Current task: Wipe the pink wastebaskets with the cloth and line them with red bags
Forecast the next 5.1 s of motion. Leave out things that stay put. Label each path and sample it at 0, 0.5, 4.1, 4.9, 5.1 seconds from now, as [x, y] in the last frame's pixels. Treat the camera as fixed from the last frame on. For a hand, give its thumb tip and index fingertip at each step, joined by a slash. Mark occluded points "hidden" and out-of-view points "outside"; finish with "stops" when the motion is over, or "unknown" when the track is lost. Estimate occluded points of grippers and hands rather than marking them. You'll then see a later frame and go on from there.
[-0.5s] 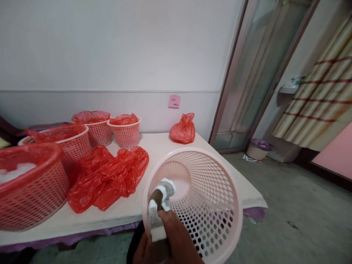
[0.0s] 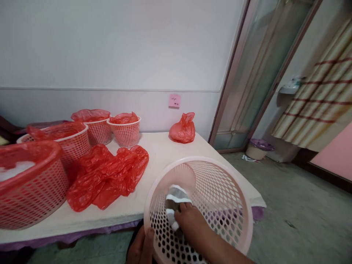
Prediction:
empty pink perforated wastebasket: hidden [197, 209] [199, 216] [195, 216] [192, 215]
gray, white and brown striped cloth: [175, 205] hidden [181, 200] [173, 229] [170, 240]

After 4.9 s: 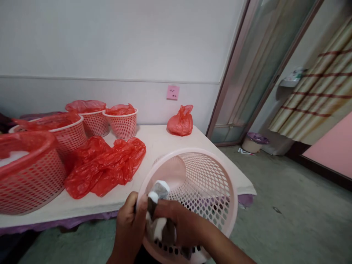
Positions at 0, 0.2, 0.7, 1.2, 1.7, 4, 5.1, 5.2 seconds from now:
empty pink perforated wastebasket: [187, 199] [184, 199] [178, 192] [176, 180] [172, 189] [175, 200] [166, 198] [169, 201]
gray, white and brown striped cloth: [167, 212] [164, 222] [176, 220] [154, 204] [181, 195] [153, 199] [186, 189] [184, 184]
left hand: [144, 197]/[140, 213] [139, 193]/[134, 210] [133, 180]/[129, 194] [140, 189]/[137, 201] [135, 191]/[133, 205] [138, 206]/[136, 222] [130, 192]/[123, 211] [133, 195]/[125, 213]

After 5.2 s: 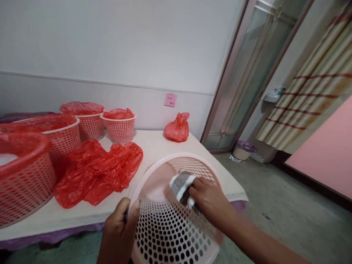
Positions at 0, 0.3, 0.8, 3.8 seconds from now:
empty pink perforated wastebasket: [173, 208] [177, 205] [183, 207] [186, 205]
gray, white and brown striped cloth: [185, 191] [177, 206] [165, 192] [166, 191]
left hand: [137, 202]/[129, 221] [137, 199]/[131, 217] [142, 203]/[136, 221] [148, 211]/[144, 229]
right hand: [191, 198]/[192, 199] [189, 198]/[185, 197] [164, 184]/[166, 180] [169, 182]/[165, 172]

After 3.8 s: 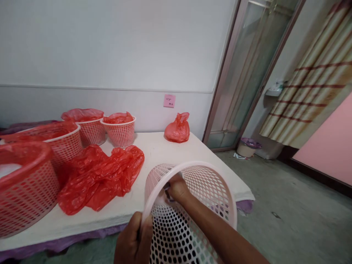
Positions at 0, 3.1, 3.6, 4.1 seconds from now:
empty pink perforated wastebasket: [186, 209] [159, 172] [158, 170] [162, 185]
left hand: [147, 217]/[144, 235] [152, 189]/[150, 198] [144, 186]/[140, 183] [161, 197]/[155, 204]

